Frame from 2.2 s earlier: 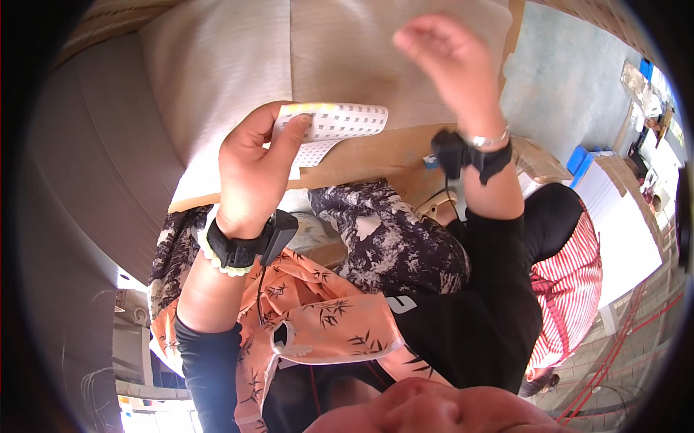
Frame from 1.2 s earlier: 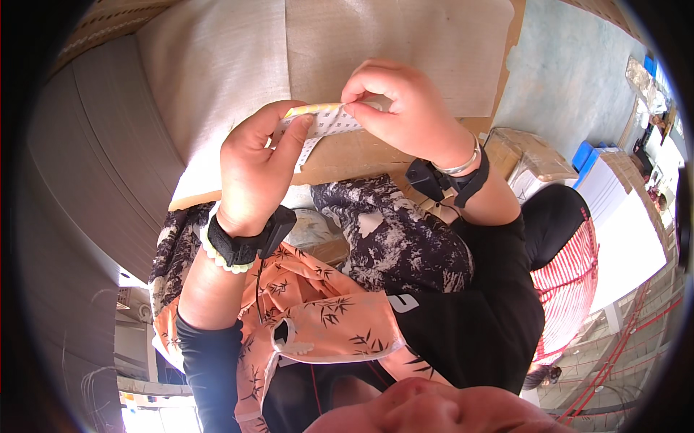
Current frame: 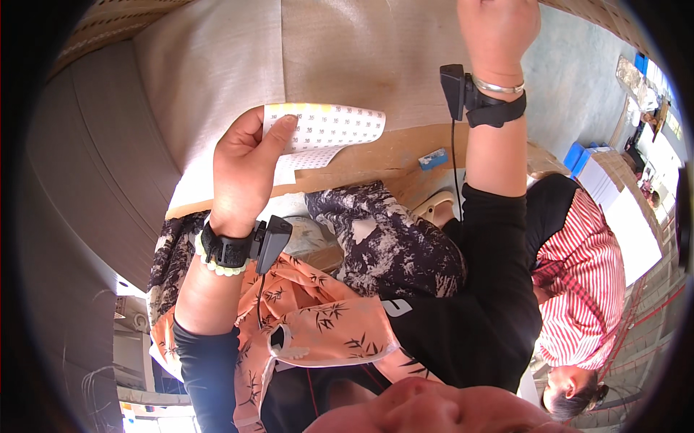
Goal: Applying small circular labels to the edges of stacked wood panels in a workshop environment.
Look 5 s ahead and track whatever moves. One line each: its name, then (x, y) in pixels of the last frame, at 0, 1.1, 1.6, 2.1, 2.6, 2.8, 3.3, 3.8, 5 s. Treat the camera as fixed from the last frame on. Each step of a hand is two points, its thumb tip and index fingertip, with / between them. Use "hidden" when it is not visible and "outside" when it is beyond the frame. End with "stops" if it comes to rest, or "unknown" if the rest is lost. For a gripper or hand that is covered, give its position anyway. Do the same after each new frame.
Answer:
white sheet of small round labels: (321, 132) (302, 122) (286, 137) (292, 130) (298, 126) (303, 126) (294, 132) (303, 128) (303, 119)
left hand: (290, 121)/(296, 114) (278, 115)/(276, 106) (256, 118)/(267, 112) (251, 118)/(264, 112) (261, 114)/(272, 109) (266, 114)/(276, 108) (257, 122)/(265, 114) (271, 124)/(272, 117) (258, 108)/(272, 101)
right hand: outside (334, 98)/(332, 90) (324, 96)/(327, 89) outside outside outside outside (343, 98)/(342, 88) outside

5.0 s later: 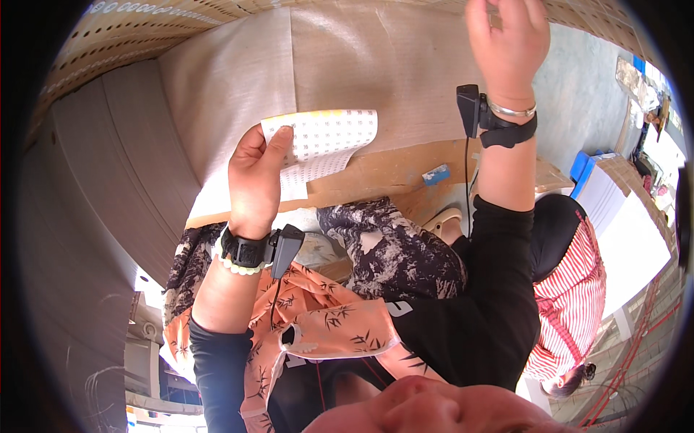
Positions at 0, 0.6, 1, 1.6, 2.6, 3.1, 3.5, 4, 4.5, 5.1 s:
left hand: (285, 130)/(295, 126) (295, 136)/(304, 132) (288, 135)/(294, 130) (280, 137)/(283, 132) (274, 131)/(282, 127) (276, 133)/(285, 128) (288, 133)/(295, 128) (275, 132)/(282, 129) (279, 132)/(284, 129) (269, 137)/(282, 129)
right hand: outside outside (399, 61)/(400, 50) (345, 122)/(344, 115) (492, 11)/(497, 9) (492, 3)/(495, 1) outside/(509, 4) (356, 115)/(348, 106) (359, 113)/(361, 109) (489, 23)/(491, 18)

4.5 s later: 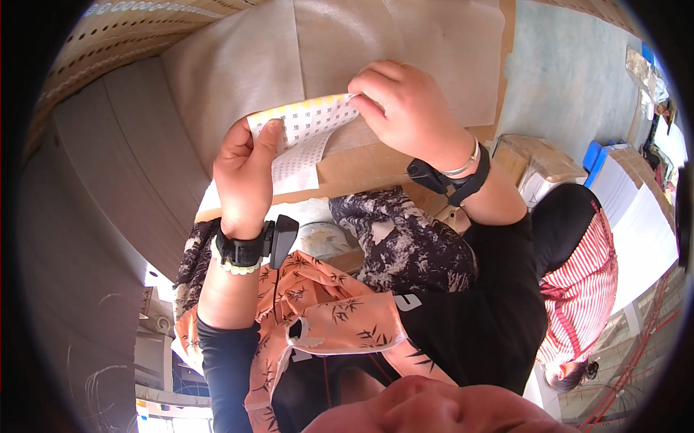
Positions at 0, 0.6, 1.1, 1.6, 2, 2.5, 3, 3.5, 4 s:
white sheet of small round labels: (305, 127) (305, 135) (313, 132) (316, 131) (320, 131) (312, 133) (305, 137) (297, 129) (304, 131)
right hand: (357, 99)/(360, 94) outside outside outside (420, 30)/(415, 26) (369, 108)/(368, 102) (414, 65)/(421, 63) outside outside

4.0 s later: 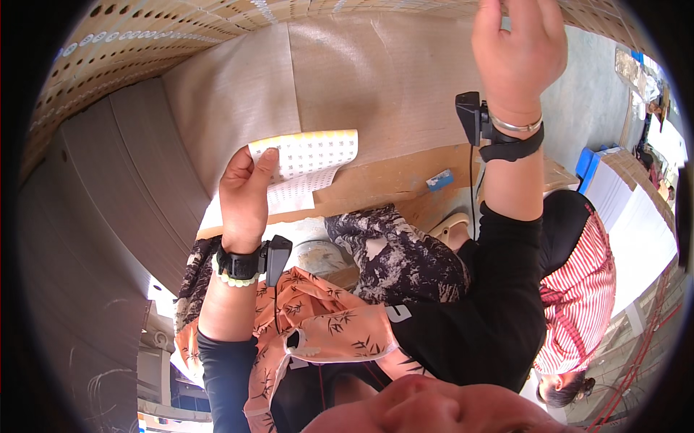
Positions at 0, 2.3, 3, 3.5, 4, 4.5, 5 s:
white sheet of small round labels: (304, 160) outside hidden hidden hidden hidden hidden
left hand: (272, 152)/(281, 146) outside unknown

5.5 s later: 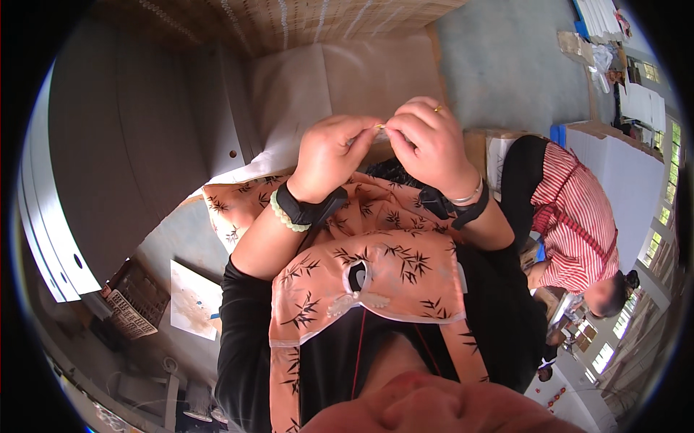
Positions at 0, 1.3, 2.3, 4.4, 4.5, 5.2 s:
white sheet of small round labels: (380, 132) (364, 76) (363, 81) (348, 75) stops
left hand: (369, 130)/(374, 121) (348, 75)/(350, 74) (347, 80)/(349, 77) (330, 73)/(332, 72) stops
right hand: (390, 128)/(393, 127) (394, 10)/(395, 11) (394, 9)/(399, 9) (391, 7)/(393, 6) stops

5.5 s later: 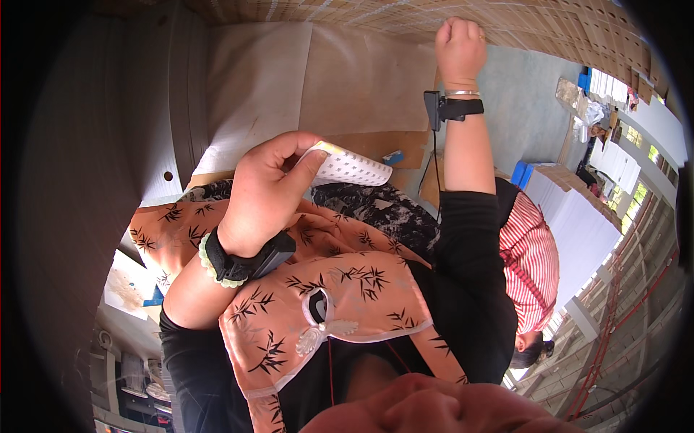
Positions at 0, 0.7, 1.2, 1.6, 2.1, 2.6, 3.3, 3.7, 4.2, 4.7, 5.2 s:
white sheet of small round labels: (350, 166) (343, 187) (334, 204) (339, 190) (345, 187) (340, 177) (513, 234) (538, 275) (546, 268) (433, 221) (580, 308)
left hand: (320, 155)/(323, 151) (310, 173)/(312, 163) (325, 192)/(330, 180) (328, 179)/(332, 168) (324, 170)/(325, 162) (320, 160)/(320, 155) (518, 204)/(508, 191) (558, 250)/(548, 239) (565, 254)/(554, 238) (423, 217)/(422, 194) (588, 282)/(581, 264)
right hand: (446, 23)/(449, 24) (384, 104)/(383, 98) (353, 192)/(353, 184) (361, 180)/(365, 181) (469, 43)/(471, 42) (456, 29)/(458, 28) (579, 49)/(583, 52) (608, 79)/(612, 88) (605, 188)/(589, 168) (471, 206)/(471, 200) (613, 282)/(614, 279)

